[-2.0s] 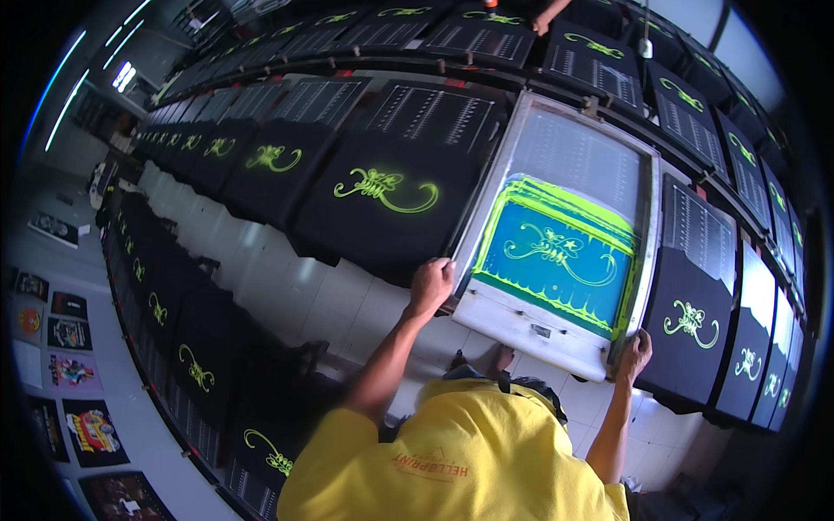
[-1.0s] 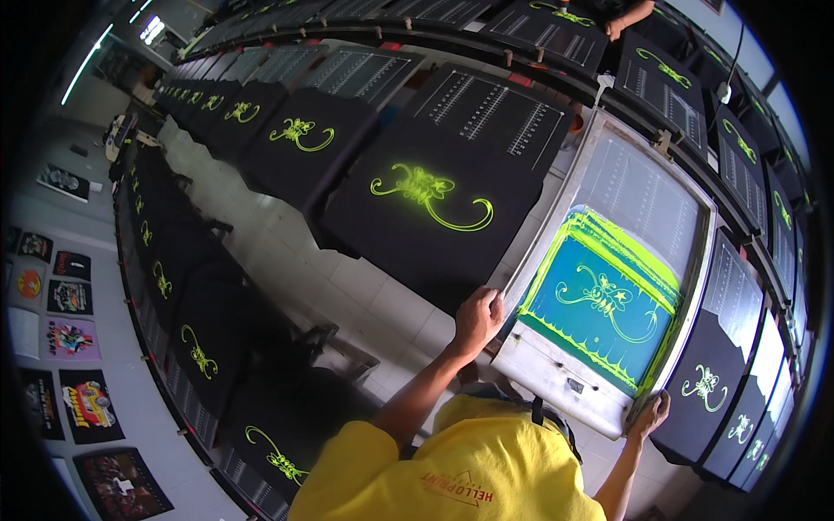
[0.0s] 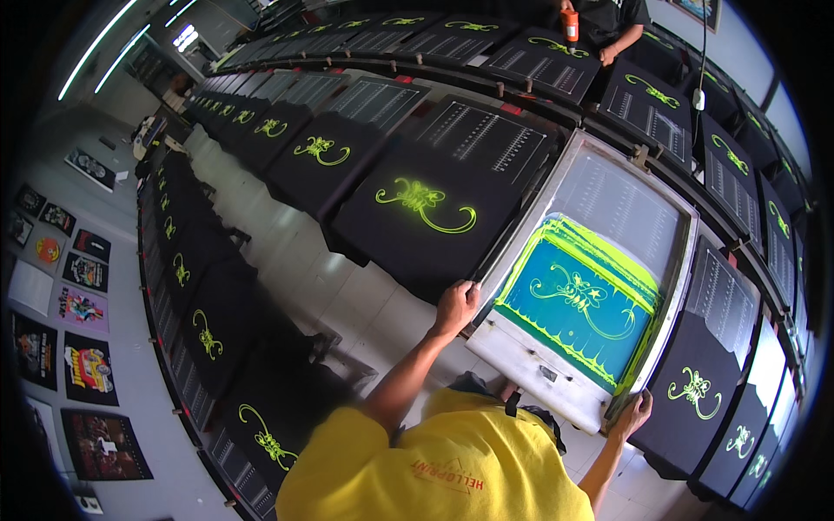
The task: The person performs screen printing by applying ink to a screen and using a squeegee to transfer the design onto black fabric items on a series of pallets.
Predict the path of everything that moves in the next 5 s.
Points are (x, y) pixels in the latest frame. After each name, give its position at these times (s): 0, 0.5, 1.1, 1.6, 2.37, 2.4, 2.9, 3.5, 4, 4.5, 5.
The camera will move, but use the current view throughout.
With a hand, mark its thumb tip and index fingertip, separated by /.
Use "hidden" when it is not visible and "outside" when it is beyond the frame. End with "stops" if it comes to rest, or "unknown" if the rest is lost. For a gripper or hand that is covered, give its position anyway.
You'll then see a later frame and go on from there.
aluminum squeegee with green blade: (540, 370) (540, 370) (540, 370) (540, 370) (540, 370) (540, 370) (540, 370) (540, 370) (537, 370) (548, 356) (598, 283)
left hand: (478, 286)/(473, 291) (480, 293)/(476, 295) (493, 306)/(487, 305) (494, 307)/(489, 304) (482, 284)/(474, 291) (483, 284)/(475, 291) (465, 288)/(461, 289) (464, 286)/(459, 287) (486, 384)/(479, 395) (529, 376)/(529, 392) (528, 377)/(523, 391)
right hand: (639, 396)/(642, 389) (642, 403)/(646, 397) (654, 410)/(651, 409) (650, 414)/(644, 419) (633, 401)/(636, 394) (631, 403)/(635, 395) (623, 395)/(626, 387) (624, 393)/(628, 385) (556, 407)/(560, 382) (561, 378)/(568, 365) (611, 306)/(617, 292)

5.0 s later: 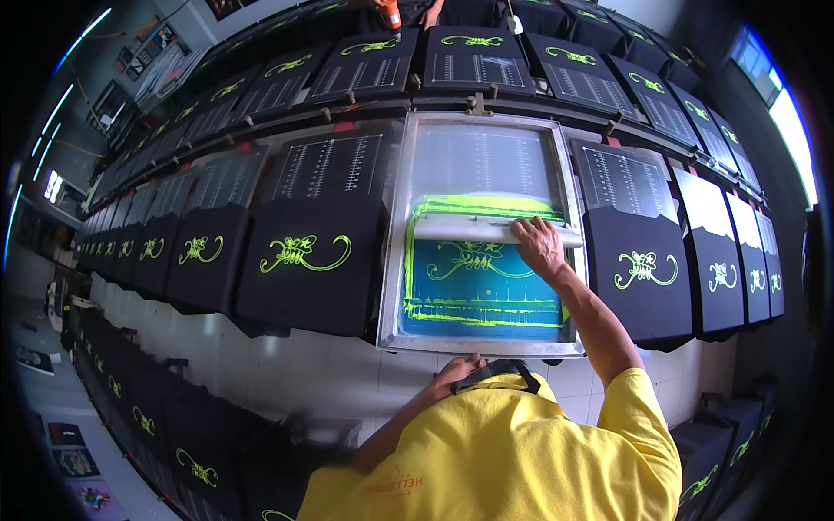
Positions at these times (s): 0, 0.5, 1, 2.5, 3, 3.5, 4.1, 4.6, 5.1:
aluminum squeegee with green blade: (493, 232) (495, 209) (492, 321) (493, 317) (489, 319) (493, 238) (489, 290) (487, 334) (482, 338)
left hand: (480, 350)/(483, 365) (476, 350)/(479, 366) (480, 354)/(481, 363) (415, 324)/(424, 304) (414, 316)/(426, 303) (418, 234)/(429, 228) (406, 287)/(419, 277) (420, 345)/(425, 319) (409, 320)/(394, 296)
right hand: (519, 244)/(516, 229) (524, 222)/(516, 209) (518, 331)/(516, 312) (557, 332)/(554, 309) (563, 330)/(559, 314) (559, 245)/(557, 240) (562, 301)/(558, 287) (540, 361)/(552, 325) (583, 314)/(589, 300)

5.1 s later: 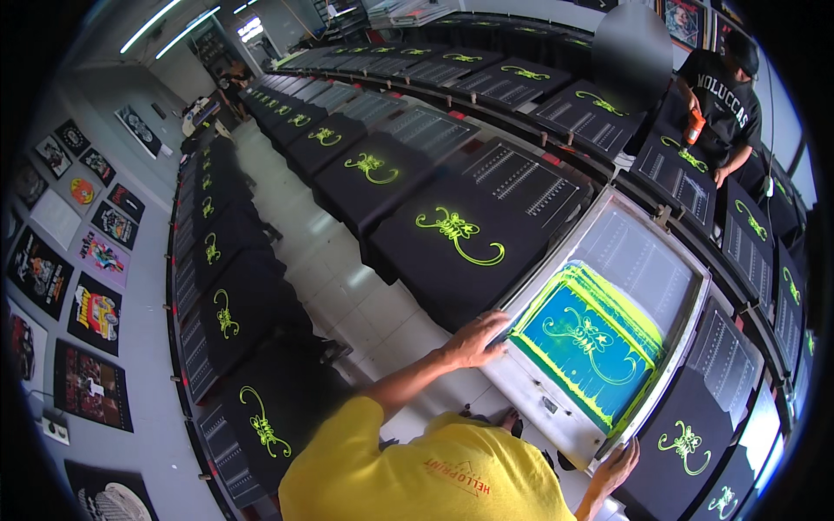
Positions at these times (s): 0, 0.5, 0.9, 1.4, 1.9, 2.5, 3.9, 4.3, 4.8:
left hand: (504, 347)/(508, 320) (487, 314)/(486, 311) (491, 313)/(489, 314) (500, 312)/(493, 317) (501, 311)/(492, 317) (502, 311)/(492, 319) (491, 309)/(490, 313) (499, 306)/(495, 310) (500, 306)/(496, 309)

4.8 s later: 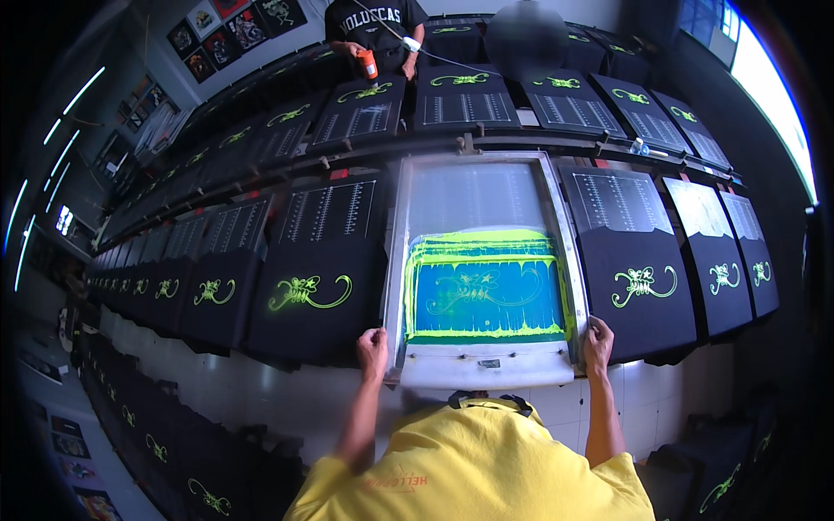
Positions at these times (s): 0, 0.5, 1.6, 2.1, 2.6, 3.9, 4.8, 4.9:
aluminum squeegee with green blade: (486, 365) (486, 365) (486, 365) (488, 348) (490, 360) (488, 360) (468, 388) (468, 388)
left hand: (383, 328)/(383, 334) (382, 329)/(383, 334) (421, 393)/(421, 366) (415, 357)/(422, 343) (414, 367)/(425, 350) (411, 369)/(424, 351) (375, 341)/(373, 343) (377, 340)/(374, 345)
right hand: (592, 329)/(588, 318) (590, 328)/(587, 318) (563, 382)/(559, 350) (562, 356)/(559, 337) (564, 365)/(561, 349) (557, 372)/(556, 351) (582, 330)/(583, 320) (583, 329)/(583, 321)

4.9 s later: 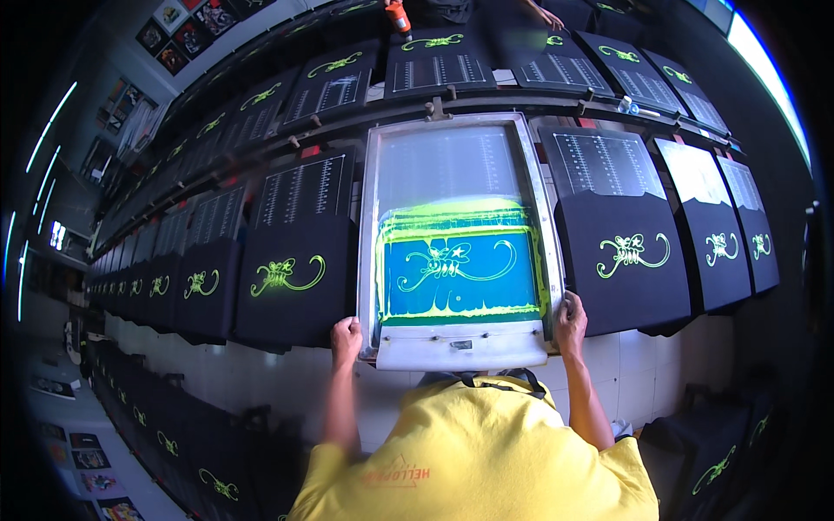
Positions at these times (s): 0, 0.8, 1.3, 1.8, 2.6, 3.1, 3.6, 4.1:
aluminum screen printing frame: (456, 232) (457, 238) (560, 232) (620, 234) (613, 224) stops
left hand: (355, 319)/(354, 323) (349, 318)/(357, 318) (459, 328)/(463, 327) (546, 317)/(539, 332) (541, 302)/(535, 317) (542, 303)/(538, 316) (539, 302)/(531, 317) (547, 300)/(538, 307)
right hand: (564, 302)/(565, 293) (570, 297)/(569, 291) (654, 295)/(650, 289) (693, 294)/(690, 285) (688, 281)/(685, 273) (686, 283)/(683, 275) stops

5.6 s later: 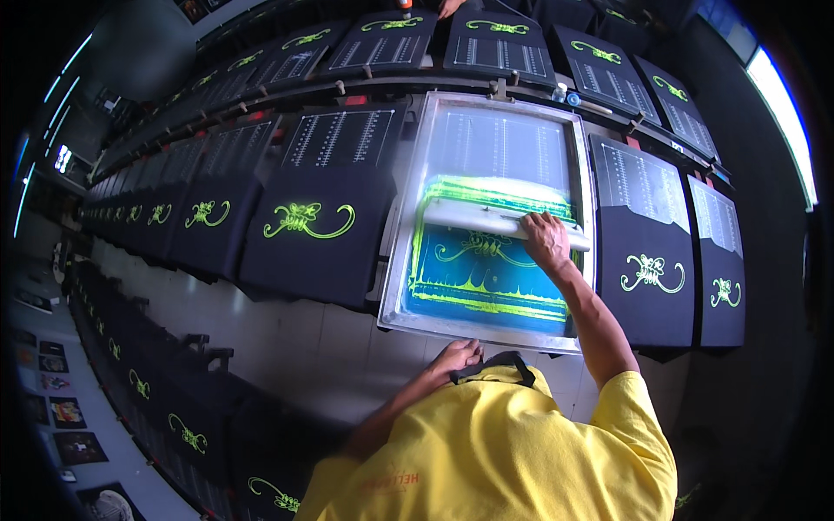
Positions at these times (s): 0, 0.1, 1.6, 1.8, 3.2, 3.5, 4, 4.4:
aluminum squeegee with green blade: (506, 224) (504, 223) (498, 300) (498, 287) (496, 266) (483, 318) stops
left hand: (478, 337)/(482, 353) (478, 339)/(481, 354) (424, 294)/(433, 287) (422, 279)/(434, 269) (417, 255)/(431, 244) (410, 317)/(423, 301) (420, 333)/(427, 306) (382, 286)/(374, 277)
right hand: (527, 234)/(526, 222) (526, 234)/(525, 223) (566, 319)/(564, 299) (566, 307)/(567, 294) (567, 281)/(567, 270) (547, 341)/(551, 318) (537, 359)/(550, 324) (592, 311)/(595, 298)

